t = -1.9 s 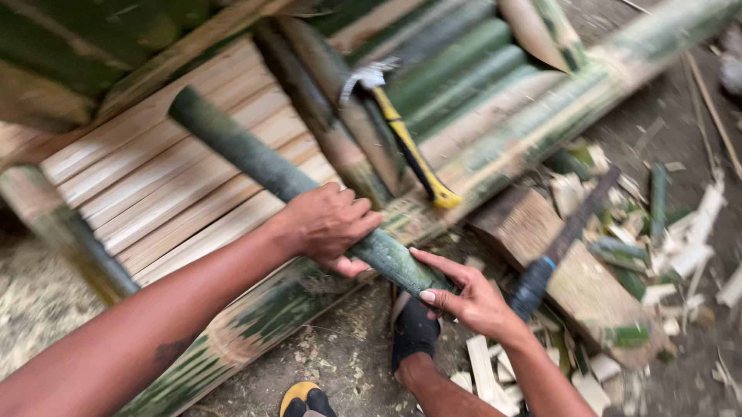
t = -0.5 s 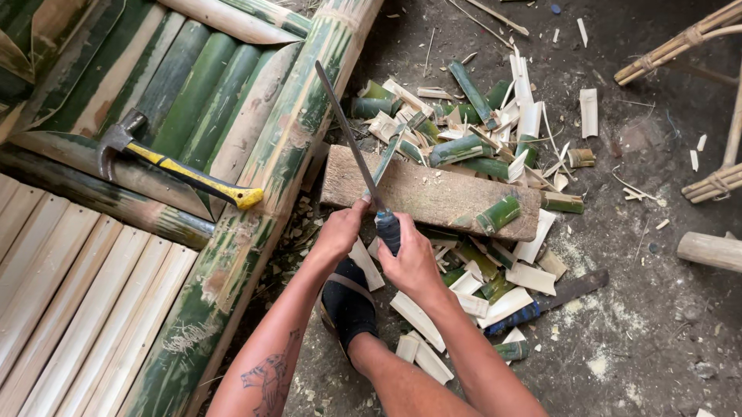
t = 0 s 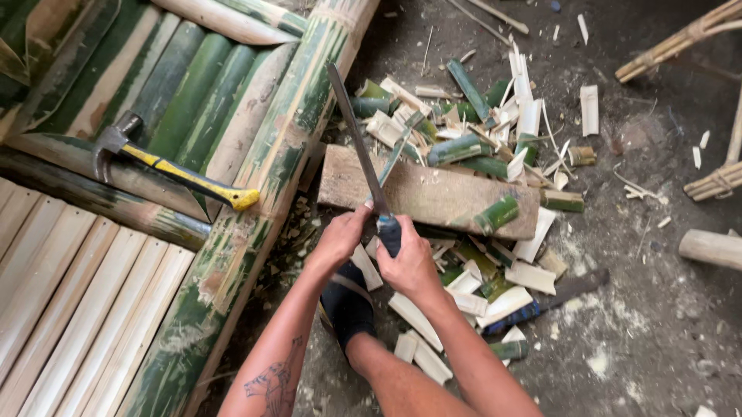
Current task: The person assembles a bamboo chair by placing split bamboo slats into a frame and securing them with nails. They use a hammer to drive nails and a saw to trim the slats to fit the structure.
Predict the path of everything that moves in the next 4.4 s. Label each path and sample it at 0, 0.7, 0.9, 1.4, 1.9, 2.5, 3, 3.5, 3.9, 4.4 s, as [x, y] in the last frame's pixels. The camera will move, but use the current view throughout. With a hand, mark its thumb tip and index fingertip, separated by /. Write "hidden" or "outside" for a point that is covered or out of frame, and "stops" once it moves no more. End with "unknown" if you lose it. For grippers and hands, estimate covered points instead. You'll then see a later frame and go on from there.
smooth green bamboo slat: [373, 190] [360, 222] [369, 229] [369, 233] [372, 229] [411, 193] [360, 207] [288, 260] [142, 272] [125, 247]
machete with dark wrapped handle: [366, 164] [366, 165] [396, 149] [392, 148] [391, 145] [424, 103] [375, 171] [368, 153] [322, 191] [322, 191]
left hand: [367, 203]/[365, 231] [334, 267]/[330, 264] [337, 278]/[336, 267] [336, 278]/[334, 275] [338, 271]/[335, 264] [339, 259]/[332, 249] [341, 256]/[338, 249] [280, 255]/[281, 255] [131, 265]/[105, 268] [126, 266]/[93, 238]
right hand: [380, 242]/[389, 223] [374, 230]/[385, 214] [402, 245]/[414, 233] [402, 249]/[417, 230] [404, 236]/[418, 219] [400, 221]/[418, 209] [387, 224]/[399, 209] [393, 221]/[408, 188] [210, 282]/[192, 251] [191, 316]/[163, 272]

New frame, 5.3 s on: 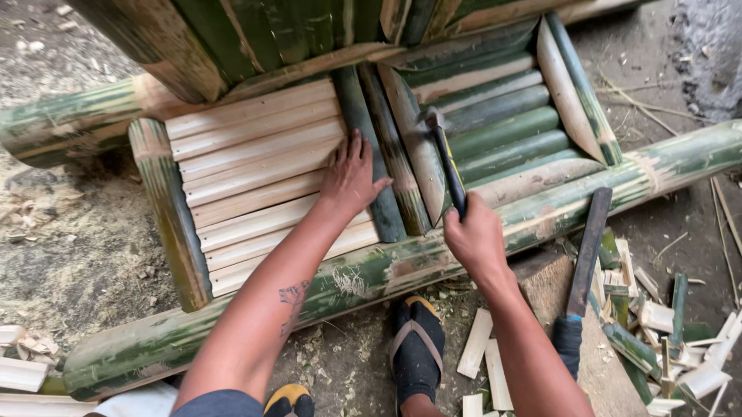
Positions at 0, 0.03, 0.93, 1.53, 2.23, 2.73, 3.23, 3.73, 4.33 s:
yellow and black claw hammer: [450, 168] [448, 172] outside outside outside outside [227, 383] [365, 140] [363, 108]
left hand: [386, 178]/[365, 138] [384, 180]/[364, 140] outside outside outside outside [123, 369]/[141, 355] [302, 108]/[304, 101] [317, 99]/[316, 95]
right hand: [451, 208]/[459, 207] [448, 212]/[455, 214] outside outside outside outside [302, 344]/[326, 347] [387, 175]/[397, 184] [392, 147]/[407, 152]

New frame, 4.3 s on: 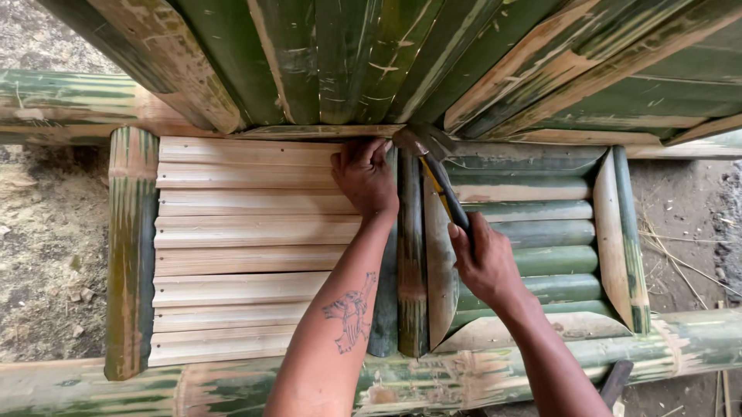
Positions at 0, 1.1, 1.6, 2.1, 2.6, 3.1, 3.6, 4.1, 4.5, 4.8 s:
yellow and black claw hammer: [445, 191] [455, 183] [458, 194] [450, 180] [452, 185] [450, 180] [444, 184] [440, 174] [467, 196] [489, 278]
left hand: [382, 146]/[382, 142] [389, 152]/[376, 138] [404, 177]/[374, 156] [403, 177]/[374, 155] [404, 175]/[374, 152] [404, 175]/[373, 153] [403, 176]/[373, 155] [403, 178]/[372, 158] [410, 202]/[379, 172] [403, 263]/[381, 232]
right hand: [454, 230]/[467, 238] [469, 222]/[485, 221] [472, 220]/[478, 210] [467, 207]/[479, 199] [468, 203]/[481, 198] [464, 201]/[475, 202] [460, 200]/[473, 210] [455, 198]/[469, 199] [480, 228]/[493, 245] [494, 318]/[486, 338]

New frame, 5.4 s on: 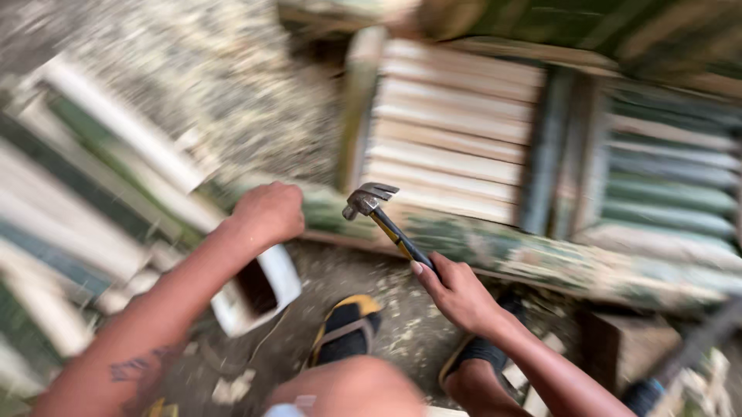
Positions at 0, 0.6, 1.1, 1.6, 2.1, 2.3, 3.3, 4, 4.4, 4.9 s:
yellow and black claw hammer: [401, 241] [264, 303] [384, 269] [562, 270] [587, 280] [583, 270] [608, 245] [613, 239] [626, 257] [571, 256]
left hand: [288, 218]/[287, 217] [240, 295]/[240, 292] [301, 258]/[308, 241] [489, 217]/[495, 214] [523, 230]/[522, 229] [521, 229]/[520, 230] [517, 228]/[511, 224] [516, 228]/[510, 224] [494, 220]/[519, 199] [491, 208]/[515, 193]
right hand: [416, 267]/[434, 281] [308, 313]/[333, 322] [408, 292]/[425, 307] [550, 300]/[558, 316] [568, 318]/[558, 333] [557, 306]/[552, 319] [574, 294]/[587, 258] [597, 291]/[600, 250] [600, 302]/[609, 274] [557, 314]/[534, 258]

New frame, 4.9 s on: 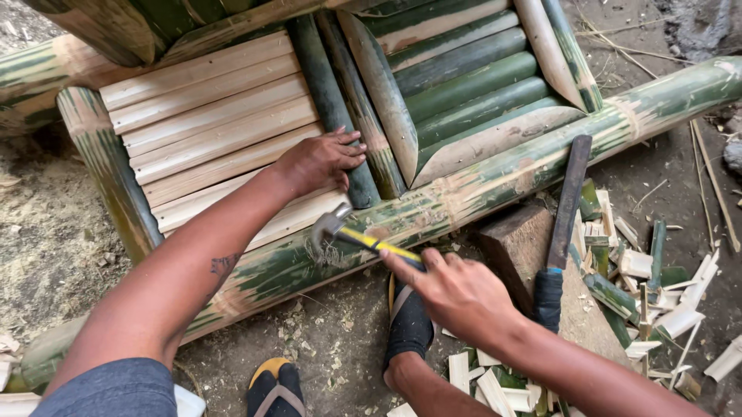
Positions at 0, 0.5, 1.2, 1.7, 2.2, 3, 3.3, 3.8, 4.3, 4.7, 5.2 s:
yellow and black claw hammer: [379, 247] [409, 216] [420, 213] [438, 192] [416, 224] [442, 199] [440, 163] [417, 160] stops
left hand: [348, 185]/[362, 157] [348, 175]/[363, 153] [346, 177]/[364, 151] [344, 181]/[361, 154] [342, 176]/[361, 151] [346, 175]/[359, 154] [319, 231]/[324, 226] outside outside outside outside
right hand: [430, 282]/[379, 241] [435, 253]/[421, 209] [439, 247]/[433, 206] [452, 246]/[448, 209] [438, 260]/[428, 226] [443, 239]/[448, 206] [421, 223]/[417, 191] outside outside outside outside

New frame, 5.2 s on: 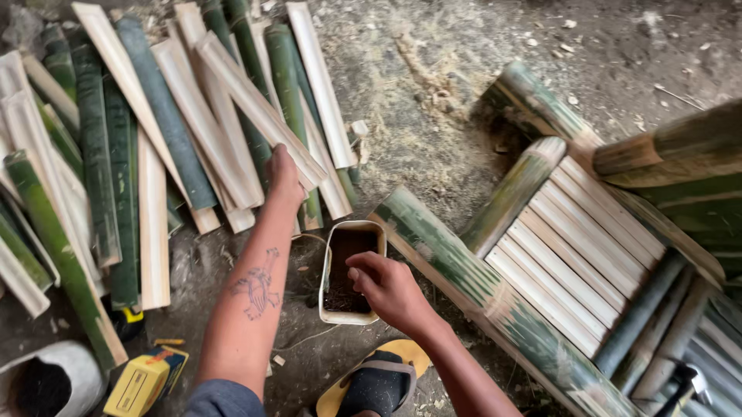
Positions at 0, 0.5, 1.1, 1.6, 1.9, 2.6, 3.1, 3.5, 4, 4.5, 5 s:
dark green bamboo slat with tan end: [262, 112] [587, 260] [653, 308] [622, 310] [621, 313] [621, 308] [627, 311] [625, 314] [614, 311] [631, 376] outside
left hand: [283, 140]/[296, 149] [483, 275]/[505, 254] [649, 276]/[625, 263] [644, 286]/[625, 289] [651, 290]/[630, 291] [651, 294]/[627, 287] [610, 352]/[632, 347] [597, 353]/[634, 353] [591, 345]/[622, 345] outside/[661, 403] outside
right hand: [353, 274]/[350, 263] [638, 340]/[672, 295] [608, 386]/[647, 376] [578, 402]/[632, 378] [570, 416]/[626, 383] [569, 415]/[619, 382] [568, 416]/[620, 384] outside/[616, 388] outside/[617, 386] outside outside

